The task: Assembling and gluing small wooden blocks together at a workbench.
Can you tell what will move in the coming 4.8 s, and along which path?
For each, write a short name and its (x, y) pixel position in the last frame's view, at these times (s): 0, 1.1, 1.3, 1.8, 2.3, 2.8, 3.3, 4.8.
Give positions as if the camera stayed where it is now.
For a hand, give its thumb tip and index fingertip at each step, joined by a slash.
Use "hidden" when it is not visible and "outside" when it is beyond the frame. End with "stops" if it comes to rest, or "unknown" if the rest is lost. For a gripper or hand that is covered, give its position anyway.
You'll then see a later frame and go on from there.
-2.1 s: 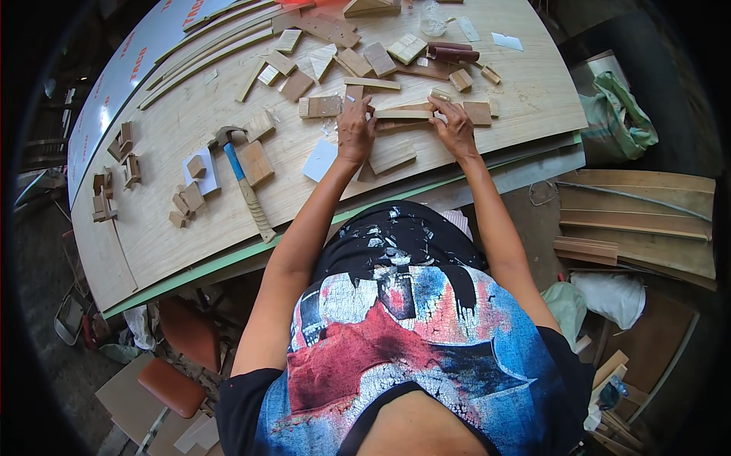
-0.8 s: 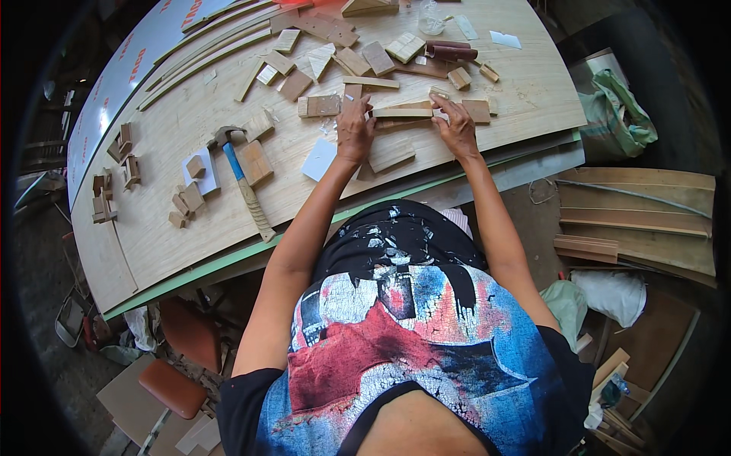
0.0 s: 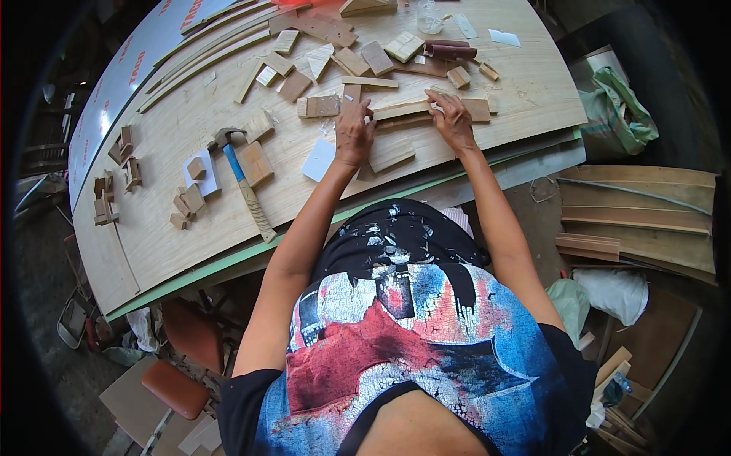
triangular wooden assembly with white block: (367, 6) (367, 6) (367, 6) (367, 6) (367, 6) (367, 6) (367, 6) (392, 82)
left hand: (373, 123)/(370, 100) (375, 119)/(372, 95) (375, 118)/(374, 94) (376, 120)/(372, 95) (377, 119)/(373, 95) (378, 119)/(370, 92) (375, 60)/(368, 39) (372, 91)/(368, 61)
right hand: (433, 112)/(427, 91) (428, 110)/(423, 89) (428, 108)/(422, 89) (429, 109)/(419, 89) (428, 109)/(418, 89) (426, 110)/(421, 86) (395, 55)/(396, 38) (433, 74)/(420, 46)

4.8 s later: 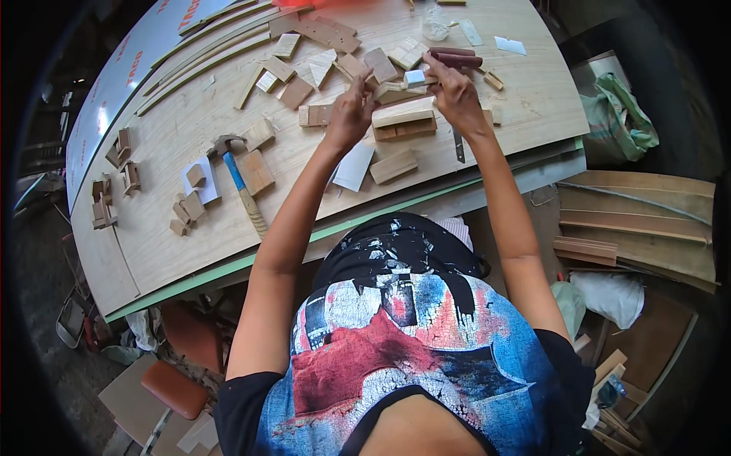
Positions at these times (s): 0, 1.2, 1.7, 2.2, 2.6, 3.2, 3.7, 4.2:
triangular wooden assembly with white block: (395, 91) (396, 109) stops
left hand: (374, 99)/(371, 69) (369, 122)/(369, 95) (366, 121)/(364, 102) (369, 122)/(365, 106) (369, 122)/(365, 105) (364, 123)/(353, 103) stops
right hand: (438, 83)/(425, 55) (447, 111)/(446, 82) (439, 109)/(441, 86) (440, 108)/(442, 86) (439, 108)/(441, 86) (441, 111)/(441, 88) (438, 113)/(447, 97) (436, 115)/(448, 99)

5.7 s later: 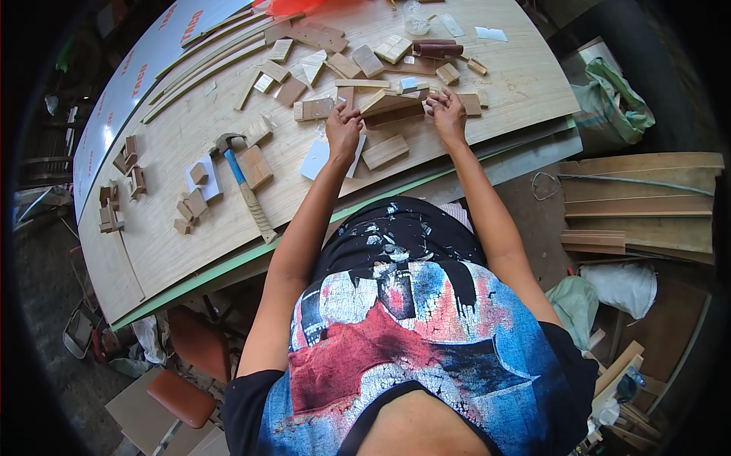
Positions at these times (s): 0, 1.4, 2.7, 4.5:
left hand: (356, 119)/(343, 102) (358, 119)/(346, 103) (355, 119)/(358, 90) (365, 108)/(356, 80)
right hand: (435, 105)/(440, 88) (428, 103)/(434, 89) (421, 107)/(417, 72) (420, 94)/(412, 67)

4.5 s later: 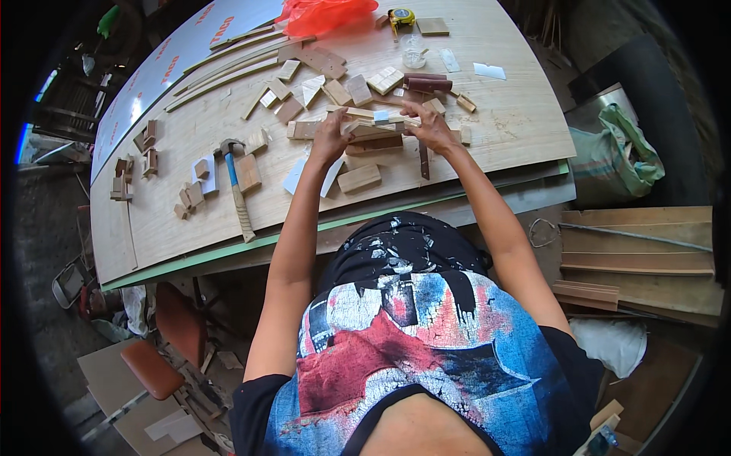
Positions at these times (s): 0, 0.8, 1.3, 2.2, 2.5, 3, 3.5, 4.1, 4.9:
flat pale wooden strip: hidden (370, 138) (365, 141) (385, 122) (399, 108) (391, 77) (386, 63) (390, 68) (413, 81)
triangular wooden assembly with white block: (369, 130) (339, 113) (335, 117) (329, 119) stops
left hand: (352, 136)/(347, 108) (326, 123)/(320, 106) (324, 125)/(315, 115) (381, 123)/(385, 126) (403, 114)/(409, 119) (402, 79)/(401, 85) (400, 68)/(396, 69) (399, 70)/(399, 76) (388, 62)/(417, 68)
right hand: (407, 128)/(402, 101) (393, 123)/(397, 105) (387, 144)/(379, 128) (394, 135)/(396, 122) (410, 127)/(413, 117) (425, 82)/(433, 73) (408, 70)/(420, 41) (420, 73)/(420, 64) (435, 89)/(431, 81)

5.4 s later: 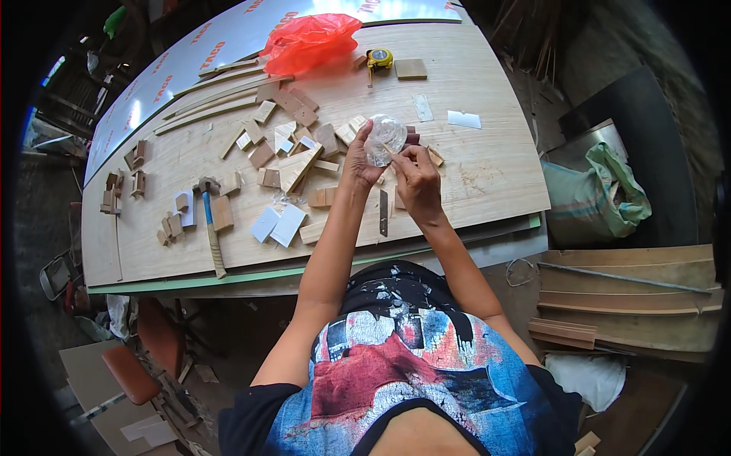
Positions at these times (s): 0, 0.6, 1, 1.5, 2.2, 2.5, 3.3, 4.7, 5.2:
flat pale wooden strip: (391, 153) (402, 153) hidden hidden hidden hidden hidden (403, 161) (399, 165)
left hand: (369, 118)/(397, 122) (368, 120)/(389, 122) (371, 124)/(380, 124) (371, 123)/(386, 125) (366, 124)/(382, 121) (370, 123)/(387, 120) (370, 128)/(390, 126) (359, 124)/(386, 118) (359, 127)/(391, 125)
right hand: (400, 166)/(394, 156) (411, 159)/(410, 156) (420, 150)/(411, 137) (408, 159)/(410, 162) (403, 161)/(404, 160) (402, 159)/(407, 158) (407, 163)/(407, 162) (410, 163)/(412, 162) (403, 168)/(408, 170)

